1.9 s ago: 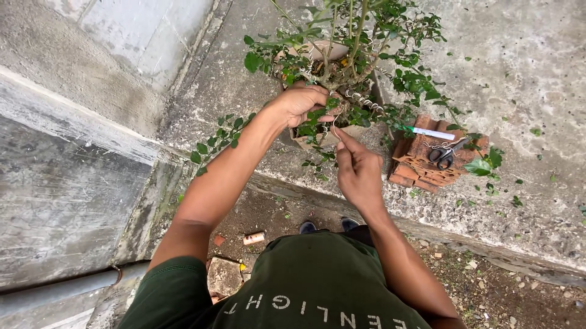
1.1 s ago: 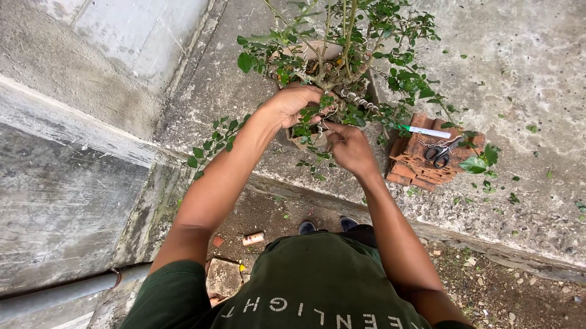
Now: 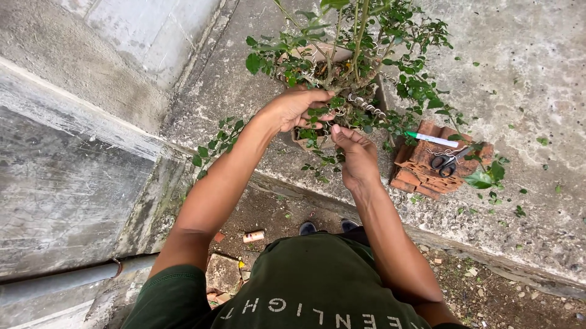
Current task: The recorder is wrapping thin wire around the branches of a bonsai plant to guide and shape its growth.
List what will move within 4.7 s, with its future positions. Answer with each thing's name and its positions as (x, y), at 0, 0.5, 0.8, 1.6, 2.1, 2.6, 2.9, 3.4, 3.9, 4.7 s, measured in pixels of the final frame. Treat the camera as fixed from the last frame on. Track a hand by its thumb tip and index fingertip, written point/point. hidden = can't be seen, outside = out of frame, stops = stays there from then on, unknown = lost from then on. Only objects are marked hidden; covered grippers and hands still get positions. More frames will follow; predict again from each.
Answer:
thin silver wire: (329, 125) (333, 121) (327, 128) (326, 127) (329, 132) (332, 137) (324, 144) (328, 126) (325, 117) (327, 117)
left hand: (331, 94)/(331, 100) (302, 102)/(322, 103) (321, 130)/(313, 115) (322, 131)/(296, 122) (325, 133)/(300, 122) (320, 128)/(302, 110) (322, 138)/(318, 126) (321, 126)/(323, 119) (314, 117)/(318, 113) (317, 112)/(314, 109)
right hand: (336, 128)/(336, 129) (342, 127)/(341, 127) (336, 134)/(333, 133) (343, 116)/(333, 122) (346, 117)/(338, 122) (340, 120)/(335, 125) stops

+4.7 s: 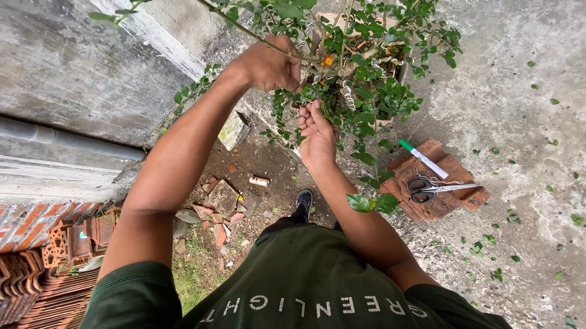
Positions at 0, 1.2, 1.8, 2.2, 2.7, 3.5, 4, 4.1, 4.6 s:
thin silver wire: (305, 97) (313, 94) (306, 99) (306, 104) (303, 104) (299, 97) (298, 78) (299, 77) (307, 80)
left hand: (295, 88)/(293, 83) (320, 87)/(316, 83) (298, 111)/(307, 106) (296, 117)/(303, 107) (285, 115)/(292, 106) (272, 94)/(283, 89) (294, 73)/(296, 72) (301, 74)/(299, 71) (308, 66)/(305, 71)
right hand: (317, 104)/(314, 102) (310, 99)/(301, 106) (311, 102)/(303, 108) (315, 99)/(304, 102) (318, 97)/(310, 107) (321, 100)/(314, 105) (319, 100)/(313, 105) (318, 100)/(314, 104) (318, 99)/(309, 103)

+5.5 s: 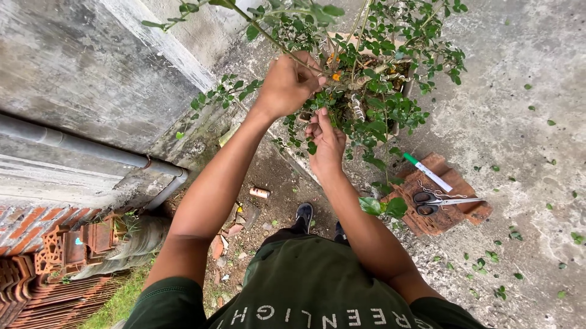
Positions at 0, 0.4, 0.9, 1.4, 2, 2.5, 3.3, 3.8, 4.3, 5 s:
thin silver wire: (320, 93) (316, 92) (312, 100) (311, 108) (303, 117) (307, 95) (317, 109) (310, 124) (306, 123) (317, 109)
left hand: (321, 81)/(317, 82) (310, 84)/(308, 83) (304, 93)/(299, 92) (302, 108)/(301, 109) (289, 123)/(291, 125) (297, 86)/(291, 88) (303, 111)/(309, 114) (290, 141)/(304, 141) (281, 125)/(287, 119) (313, 108)/(310, 96)

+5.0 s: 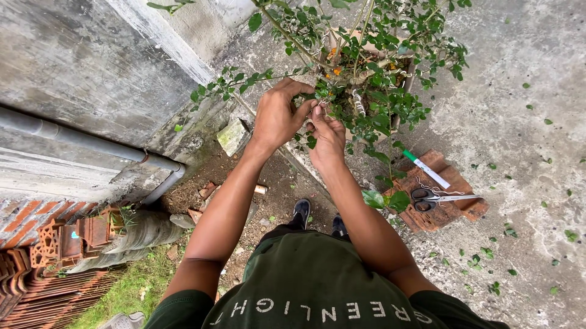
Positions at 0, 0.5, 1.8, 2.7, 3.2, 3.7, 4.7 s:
left hand: (314, 103)/(311, 91) (298, 109)/(295, 107) (303, 113)/(308, 111) (309, 122)/(303, 106) (304, 120)/(298, 92) (309, 98)/(308, 88) (313, 111)/(308, 82)
right hand: (318, 110)/(315, 109) (317, 107)/(316, 107) (325, 112)/(313, 117) (327, 114)/(318, 117) (324, 115)/(316, 121) (321, 112)/(314, 116) (325, 110)/(315, 114)

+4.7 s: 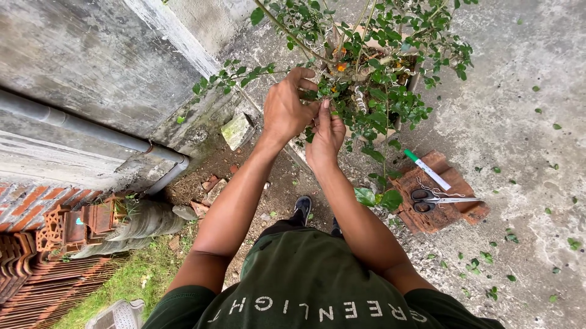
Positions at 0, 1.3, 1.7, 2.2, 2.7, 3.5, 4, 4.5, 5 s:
thin silver wire: (321, 101) (319, 101) (321, 100) (323, 101) (324, 101) (322, 109) (318, 112) (319, 115) (324, 119)
left hand: (314, 105)/(310, 76) (315, 102)/(315, 90) (318, 100)/(316, 94) (316, 108)/(318, 101) (320, 99)/(316, 91) (318, 134)/(318, 129) (315, 141)/(319, 135) (290, 125)/(290, 115) (285, 122)/(284, 112)

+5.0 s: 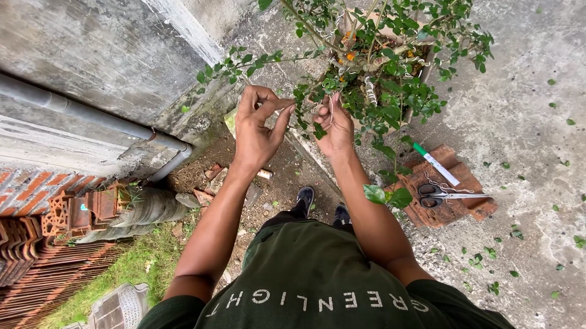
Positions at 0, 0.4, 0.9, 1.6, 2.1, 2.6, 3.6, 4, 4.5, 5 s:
thin silver wire: (331, 109) (337, 111) (331, 110) (327, 98) (322, 101) (321, 102) (325, 96) (322, 94) (323, 94) (326, 90)
left hand: (292, 111)/(291, 100) (291, 111)/(289, 102) (294, 107)/(294, 95) (310, 98)/(304, 67) (302, 104)/(298, 97) (318, 99)/(313, 99) (325, 100)/(321, 95) (320, 101)/(319, 93) (323, 97)/(320, 92) (322, 92)/(318, 94)
right hand: (339, 96)/(330, 97) (341, 96)/(337, 103) (338, 98)/(330, 103) (329, 109)/(326, 103) (332, 112)/(328, 107) (326, 114)/(324, 106) (324, 112)/(322, 107) (323, 114)/(323, 105) (323, 111)/(321, 102) (330, 98)/(329, 92)

